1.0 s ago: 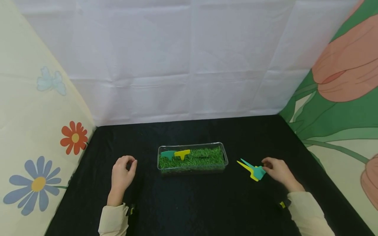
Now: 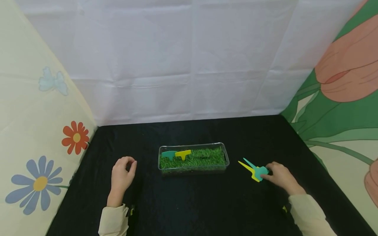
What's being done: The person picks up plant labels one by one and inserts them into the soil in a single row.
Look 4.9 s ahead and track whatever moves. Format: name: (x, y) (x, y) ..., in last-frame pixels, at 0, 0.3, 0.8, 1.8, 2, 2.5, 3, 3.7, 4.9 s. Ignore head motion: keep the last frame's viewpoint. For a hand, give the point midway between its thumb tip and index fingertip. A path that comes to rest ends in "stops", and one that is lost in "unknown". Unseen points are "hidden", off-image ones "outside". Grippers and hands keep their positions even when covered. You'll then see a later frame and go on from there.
teal T-shaped plant label: (258, 170) (258, 170) (258, 169) (257, 157) (255, 156) (251, 152) (249, 150) (248, 148) (238, 138)
left hand: (143, 163) (143, 163) (143, 164) (144, 164) (144, 164) (144, 164) (144, 165) (144, 165) (150, 167)
right hand: (272, 174) (273, 174) (273, 168) (268, 153) (266, 152) (261, 147) (258, 147) (260, 145) (252, 135)

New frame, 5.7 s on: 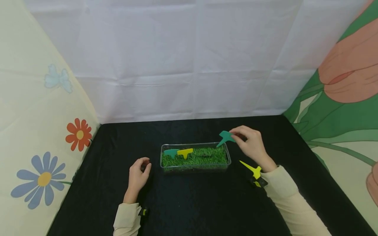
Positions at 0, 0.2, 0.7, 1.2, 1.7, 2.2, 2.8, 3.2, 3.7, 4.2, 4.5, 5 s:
teal T-shaped plant label: (225, 138) (220, 139) (209, 144) (202, 148) (199, 151) stops
right hand: (238, 135) (233, 136) (220, 141) (212, 145) (209, 148) (207, 149) (206, 150) (205, 150) (204, 151) (207, 152) (211, 151) (218, 151)

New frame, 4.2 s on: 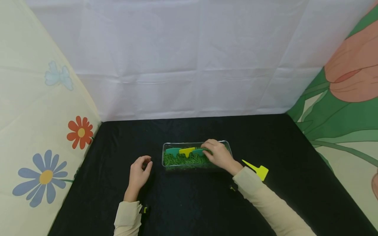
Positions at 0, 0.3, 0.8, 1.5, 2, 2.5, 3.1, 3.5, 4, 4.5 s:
right hand: (209, 151) (213, 150) (221, 150) (238, 150) (255, 153) (269, 157) (276, 165) (277, 169) (273, 176) (273, 177)

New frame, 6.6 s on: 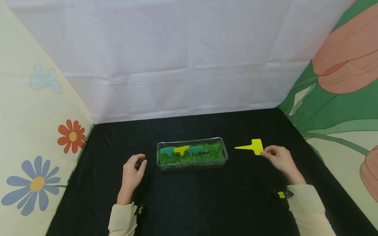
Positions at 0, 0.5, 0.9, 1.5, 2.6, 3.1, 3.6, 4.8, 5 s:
yellow T-shaped plant label: (254, 147) (252, 141) (249, 139) (241, 138) (240, 139) (238, 139) (237, 140) (229, 133) (228, 133)
left hand: (153, 159) (158, 154) (164, 150) (189, 143) (226, 138) (233, 140) (233, 144) stops
right hand: (271, 153) (270, 147) (266, 146) (259, 144) (257, 145) (256, 145) (256, 145) (251, 134) (249, 131)

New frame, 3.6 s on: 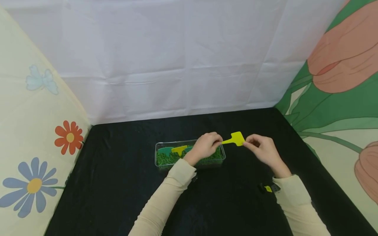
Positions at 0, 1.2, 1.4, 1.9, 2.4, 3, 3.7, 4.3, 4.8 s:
yellow T-shaped plant label: (234, 139) (226, 133) (226, 133) (226, 133) (226, 132) (224, 132) (221, 134) (214, 139) (209, 144)
left hand: (231, 143) (229, 143) (229, 143) (230, 143) (225, 141) (205, 142) (171, 144) (150, 142) (144, 141)
right hand: (253, 144) (248, 133) (246, 130) (242, 130) (242, 129) (240, 129) (236, 131) (228, 136) (223, 141)

